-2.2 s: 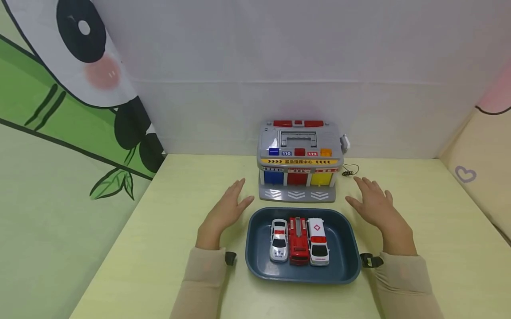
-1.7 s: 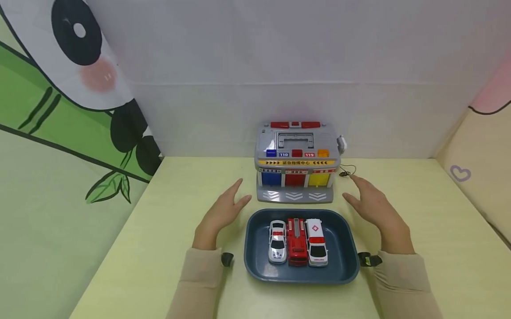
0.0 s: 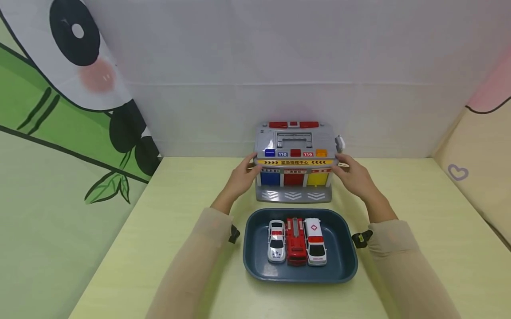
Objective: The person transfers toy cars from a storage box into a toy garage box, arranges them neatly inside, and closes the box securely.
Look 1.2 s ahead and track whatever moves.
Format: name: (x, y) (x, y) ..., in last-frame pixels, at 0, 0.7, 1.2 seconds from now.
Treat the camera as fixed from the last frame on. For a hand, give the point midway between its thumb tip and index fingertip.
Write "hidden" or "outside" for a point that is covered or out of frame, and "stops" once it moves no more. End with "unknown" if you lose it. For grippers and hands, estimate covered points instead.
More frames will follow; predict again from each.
right hand: (326, 160) (323, 151) (321, 147)

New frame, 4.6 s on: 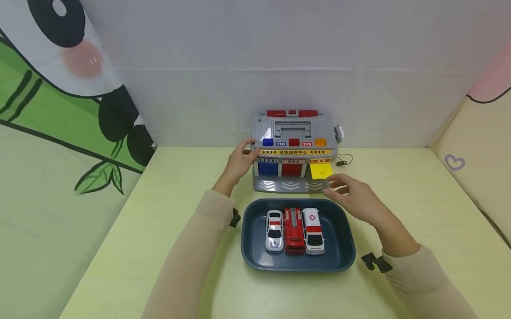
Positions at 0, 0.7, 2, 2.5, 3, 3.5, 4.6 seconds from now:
white toy ambulance: (313, 230) (313, 230) (313, 230) (313, 231) (314, 229) (314, 227) (337, 214)
right hand: (317, 186) (309, 206) (302, 221) (302, 223) (304, 222) (304, 220) (325, 205)

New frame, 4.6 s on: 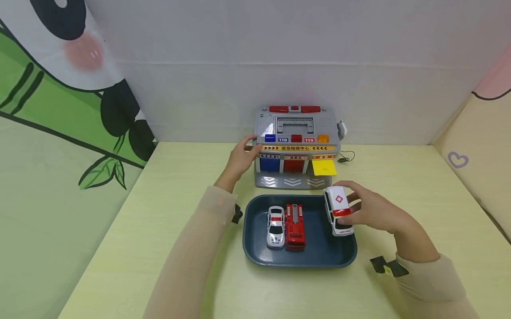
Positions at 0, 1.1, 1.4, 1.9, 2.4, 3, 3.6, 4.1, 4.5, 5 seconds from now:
white toy ambulance: (339, 211) (354, 186) (349, 184) (338, 185) (329, 184) (320, 182) (321, 183) (320, 182) stops
right hand: (327, 201) (344, 178) (340, 177) (330, 178) (322, 178) (317, 178) (316, 176) (319, 174) (317, 179) (317, 186)

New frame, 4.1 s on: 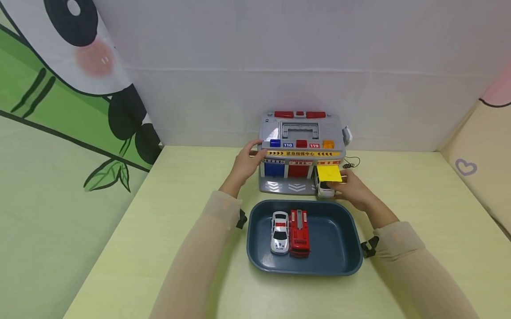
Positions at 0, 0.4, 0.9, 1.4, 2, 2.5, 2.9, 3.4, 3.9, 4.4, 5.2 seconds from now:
right hand: (323, 179) (322, 184) (321, 190) (321, 188) (322, 185) (330, 169) (333, 166) (325, 157) (322, 156) stops

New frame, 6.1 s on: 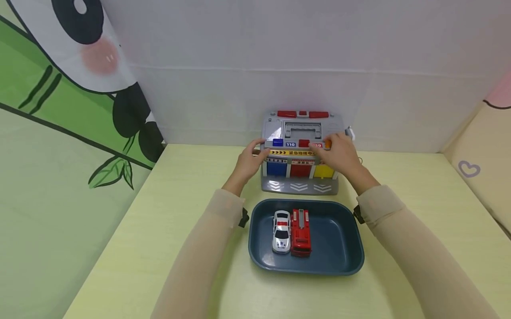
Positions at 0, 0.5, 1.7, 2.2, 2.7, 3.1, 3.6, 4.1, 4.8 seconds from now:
right hand: (310, 145) (309, 145) (315, 146) (312, 153) (309, 167) (307, 174) (307, 180) (305, 193) (301, 206)

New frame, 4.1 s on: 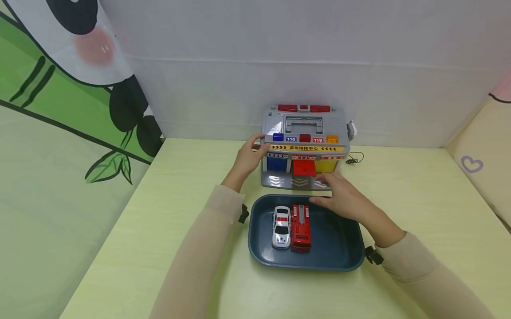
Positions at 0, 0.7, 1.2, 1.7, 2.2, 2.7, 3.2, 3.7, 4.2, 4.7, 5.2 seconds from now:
red toy fire truck: (301, 228) (301, 228) (301, 228) (301, 228) (301, 228) (300, 227) (303, 225) (307, 224) (309, 221) (311, 218) (320, 209)
right hand: (306, 189) (302, 202) (298, 211) (296, 218) (294, 223) (294, 223) (296, 221) (299, 220) (302, 217) (305, 213) (313, 203)

